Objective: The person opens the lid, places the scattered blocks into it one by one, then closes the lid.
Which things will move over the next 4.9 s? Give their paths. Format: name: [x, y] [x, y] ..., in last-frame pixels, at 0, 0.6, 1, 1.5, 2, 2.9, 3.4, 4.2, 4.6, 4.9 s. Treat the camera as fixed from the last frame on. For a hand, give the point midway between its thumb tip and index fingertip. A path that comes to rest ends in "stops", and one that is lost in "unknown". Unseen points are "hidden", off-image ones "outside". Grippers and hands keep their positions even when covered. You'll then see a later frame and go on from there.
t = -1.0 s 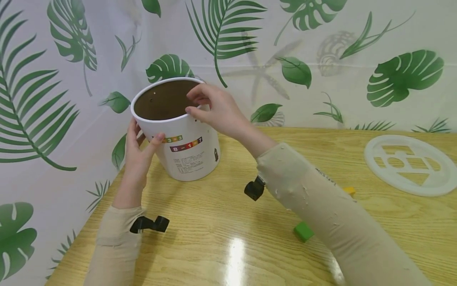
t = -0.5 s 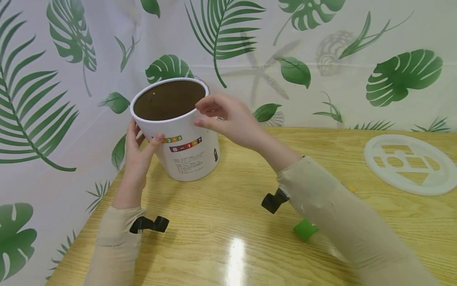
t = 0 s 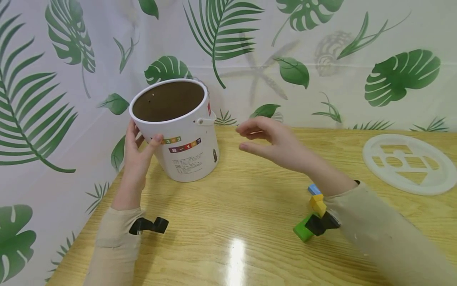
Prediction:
long yellow-orange block: [318, 199] [318, 199] [318, 199] [331, 195] [331, 195] [328, 193] [320, 187] [295, 177] [280, 171] [271, 168]
right hand: [246, 141] [298, 161] [311, 176] [327, 189] [329, 192] [326, 188] [320, 182] [298, 174] [286, 168] [277, 164]

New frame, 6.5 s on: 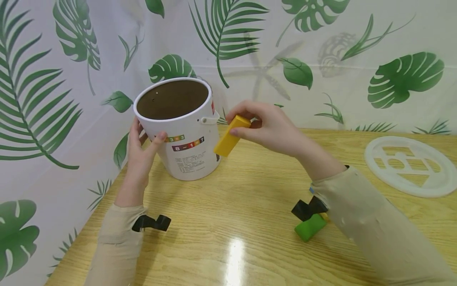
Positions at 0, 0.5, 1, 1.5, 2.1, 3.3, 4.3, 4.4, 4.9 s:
long yellow-orange block: [232, 136] [216, 120] [201, 99] [192, 100] [189, 105] hidden hidden hidden hidden
right hand: [237, 130] [228, 111] [219, 94] [206, 97] [200, 103] [200, 106] [230, 127] [238, 132] [279, 146]

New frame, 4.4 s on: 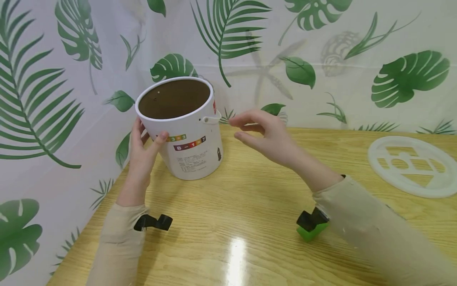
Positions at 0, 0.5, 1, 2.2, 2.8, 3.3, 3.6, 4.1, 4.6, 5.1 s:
small blue block: hidden [321, 190] [321, 190] [321, 190] [320, 190] [315, 184] [310, 179] [298, 177] [283, 169] [261, 154]
right hand: [240, 131] [281, 146] [305, 168] [318, 187] [317, 186] [313, 181] [309, 177] [299, 175] [284, 169] [265, 155]

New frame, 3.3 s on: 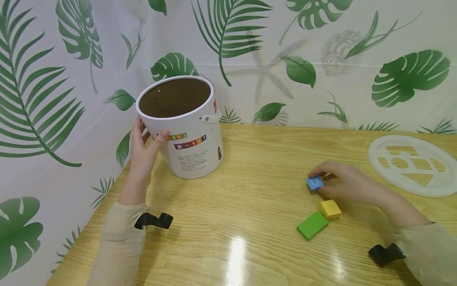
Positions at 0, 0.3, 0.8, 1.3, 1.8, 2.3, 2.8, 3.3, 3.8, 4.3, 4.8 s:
small blue block: [315, 184] [310, 178] [299, 176] [283, 168] [262, 153] [241, 134] [214, 115] [193, 95] [189, 101] stops
right hand: [314, 180] [309, 176] [299, 174] [284, 168] [265, 154] [246, 137] [222, 118] [201, 99] [197, 104] stops

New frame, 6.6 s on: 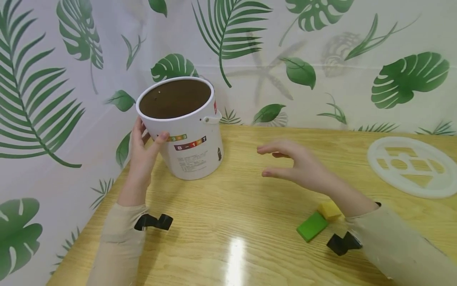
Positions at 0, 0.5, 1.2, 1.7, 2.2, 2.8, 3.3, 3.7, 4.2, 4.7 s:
small yellow cube: [329, 210] [329, 210] [329, 210] [330, 210] [323, 203] [306, 191] [286, 182] [270, 175] [252, 163] [238, 144]
right hand: [265, 162] [300, 187] [320, 210] [321, 212] [313, 200] [298, 190] [281, 182] [266, 176] [251, 165] [239, 147]

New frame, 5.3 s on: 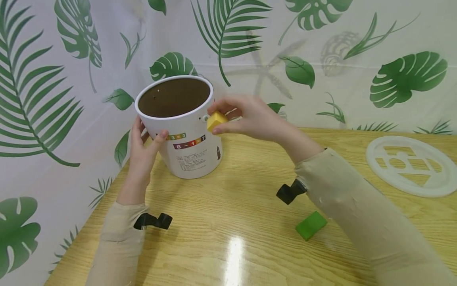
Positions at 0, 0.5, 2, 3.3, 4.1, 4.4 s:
small yellow cube: [217, 122] [195, 99] [189, 101] hidden hidden hidden
right hand: [220, 125] [200, 103] [193, 104] [229, 129] [289, 203] [303, 219]

